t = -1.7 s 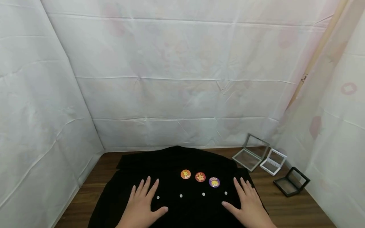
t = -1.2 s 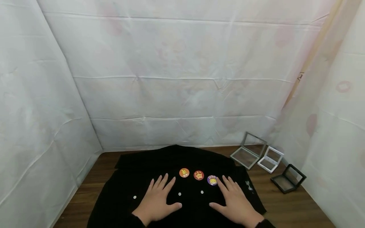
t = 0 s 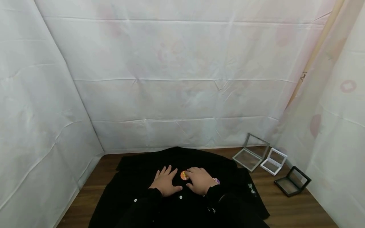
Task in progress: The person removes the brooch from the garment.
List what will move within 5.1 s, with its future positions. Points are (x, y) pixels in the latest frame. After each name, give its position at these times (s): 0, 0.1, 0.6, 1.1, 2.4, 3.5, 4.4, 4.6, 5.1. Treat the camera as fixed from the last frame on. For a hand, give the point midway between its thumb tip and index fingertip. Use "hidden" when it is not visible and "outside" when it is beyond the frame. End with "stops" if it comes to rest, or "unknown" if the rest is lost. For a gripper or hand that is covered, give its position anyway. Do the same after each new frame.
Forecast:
orange round badge: (185, 175) (185, 175) (185, 174) (185, 173) stops
right hand: (185, 180) (185, 180) (185, 178) (186, 177) (187, 169) (185, 176) (184, 180) stops

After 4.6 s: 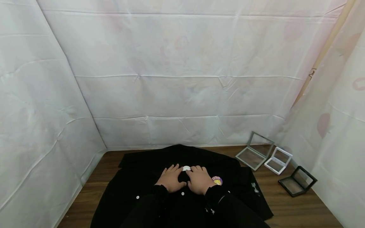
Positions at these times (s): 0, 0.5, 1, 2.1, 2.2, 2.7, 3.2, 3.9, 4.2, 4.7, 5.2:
right hand: (186, 178) (186, 179) (186, 178) (186, 178) (186, 178) (185, 177) (187, 168) stops

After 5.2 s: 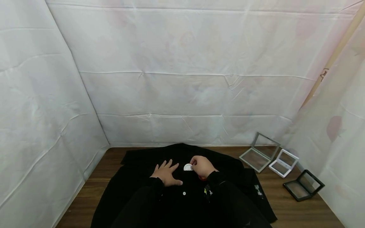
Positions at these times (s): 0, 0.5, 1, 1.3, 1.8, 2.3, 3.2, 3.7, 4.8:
orange round badge: (188, 167) (186, 168) (181, 168) (180, 168) (182, 164) (187, 163) (196, 175) (199, 175) (195, 193)
right hand: (191, 168) (187, 169) (182, 169) (181, 168) (183, 165) (188, 163) (198, 175) (201, 176) (194, 194)

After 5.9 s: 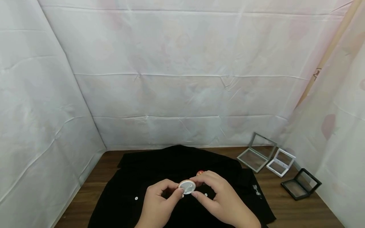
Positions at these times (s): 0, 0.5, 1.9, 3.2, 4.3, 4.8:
orange round badge: (187, 187) (190, 184) (193, 187) (192, 185) (191, 191) (193, 196)

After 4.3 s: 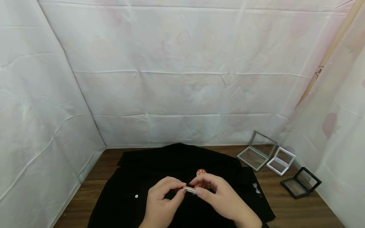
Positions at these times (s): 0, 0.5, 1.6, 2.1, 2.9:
orange round badge: (191, 190) (193, 194) (195, 195) (215, 185) (246, 153)
left hand: (186, 189) (187, 192) (186, 199) (176, 219) (171, 223)
right hand: (192, 188) (188, 195) (193, 200) (208, 191) (246, 154)

